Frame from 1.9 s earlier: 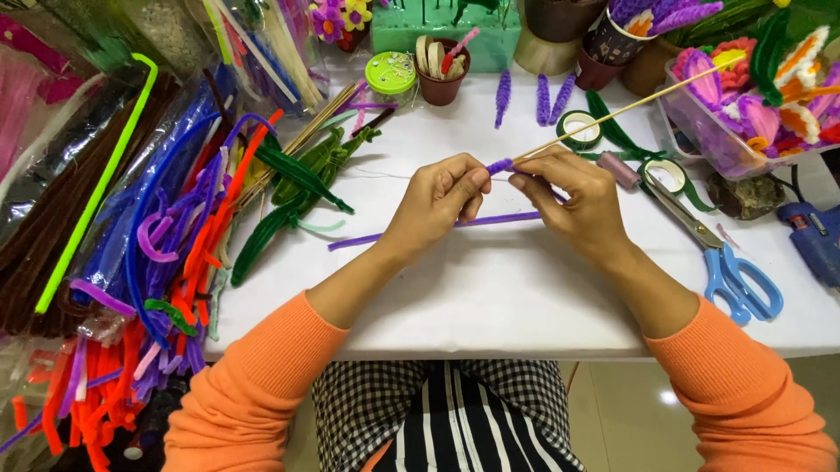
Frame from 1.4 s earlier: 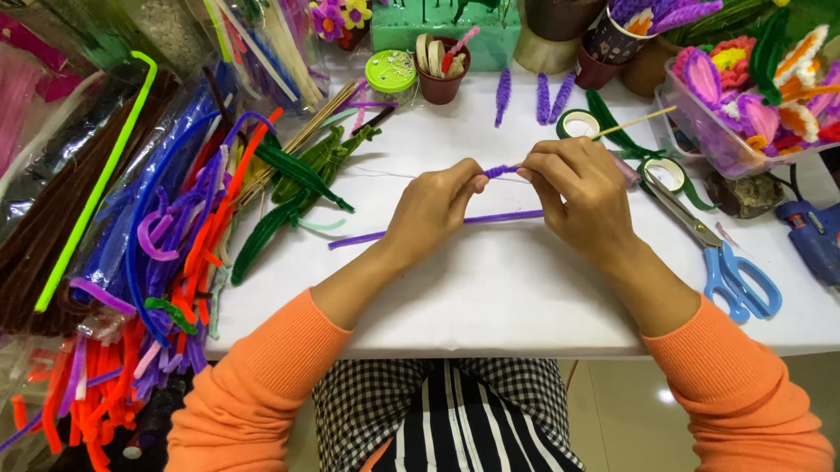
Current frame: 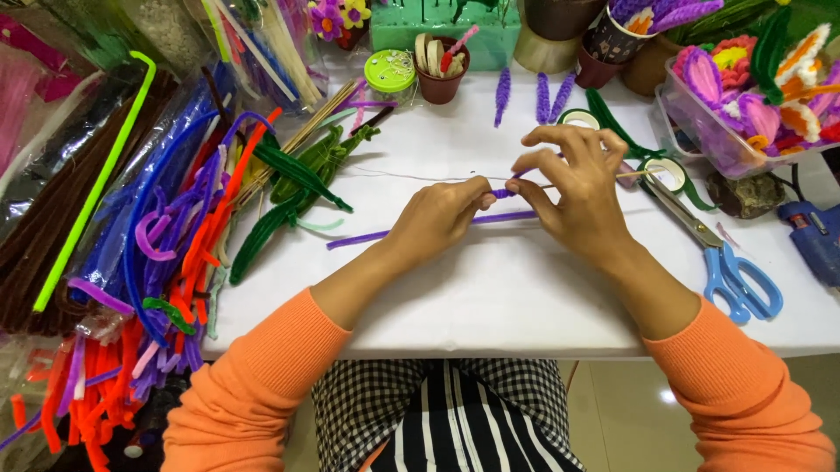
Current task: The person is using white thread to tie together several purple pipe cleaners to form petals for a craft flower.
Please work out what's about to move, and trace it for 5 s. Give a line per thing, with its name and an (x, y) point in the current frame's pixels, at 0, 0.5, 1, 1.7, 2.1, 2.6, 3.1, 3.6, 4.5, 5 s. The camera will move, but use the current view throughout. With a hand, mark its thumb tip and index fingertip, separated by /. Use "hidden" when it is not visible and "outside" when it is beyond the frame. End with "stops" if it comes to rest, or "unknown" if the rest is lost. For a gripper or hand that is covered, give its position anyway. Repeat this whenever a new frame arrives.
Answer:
purple pipe cleaner: (503, 193) (503, 166) (509, 167) (503, 172) (501, 173) (504, 182) (507, 178) stops
thin wooden skewer: (577, 182) (580, 158) (633, 103) (591, 150) (577, 161) (571, 174) (582, 176) (598, 165) (595, 172) (601, 168)
left hand: (482, 201)/(487, 202) (482, 175)/(483, 191) (491, 174)/(494, 200) (481, 182)/(481, 188) (473, 180)/(480, 187) (476, 184)/(482, 190) (475, 183)/(485, 184) (477, 178)/(485, 180) stops
right hand: (508, 178)/(515, 165) (520, 167)/(520, 159) (517, 164)/(513, 140) (523, 167)/(522, 170) (521, 169)/(521, 169) (521, 167)/(527, 158) (534, 181)/(518, 175) (524, 173)/(518, 167) (527, 167)/(531, 168) (541, 173)/(525, 164)

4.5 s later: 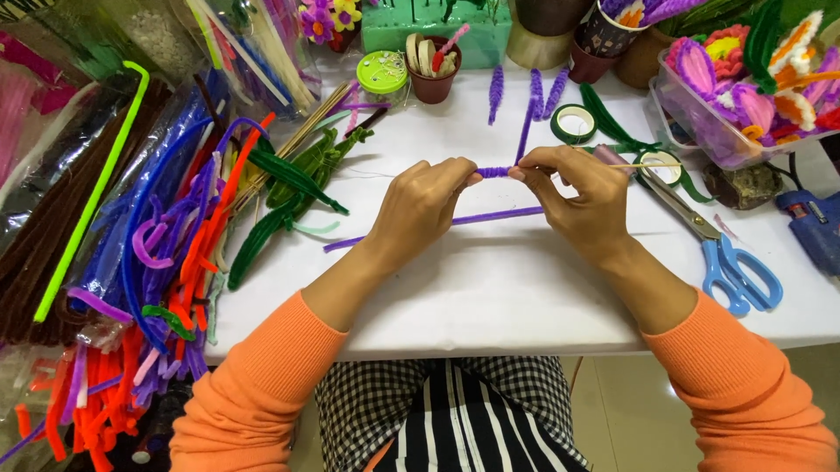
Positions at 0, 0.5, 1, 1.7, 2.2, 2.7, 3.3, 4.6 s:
right hand: (517, 165)/(520, 166) (531, 170)/(513, 161) (523, 169)/(515, 164) (522, 158)/(528, 154) (534, 170)/(511, 160) (524, 165)/(520, 162) (522, 159)/(527, 162) (529, 158)/(529, 153)

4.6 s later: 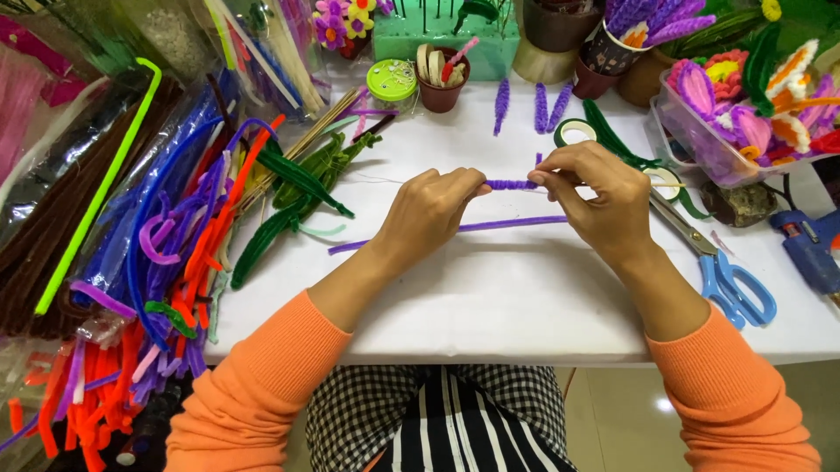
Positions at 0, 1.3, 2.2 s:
purple pipe cleaner: (512, 185) (493, 191) (500, 195)
thin wooden skewer: (584, 185) (575, 197) (575, 208)
right hand: (538, 170)/(539, 165) (509, 186)/(506, 191) (508, 185)/(502, 178)

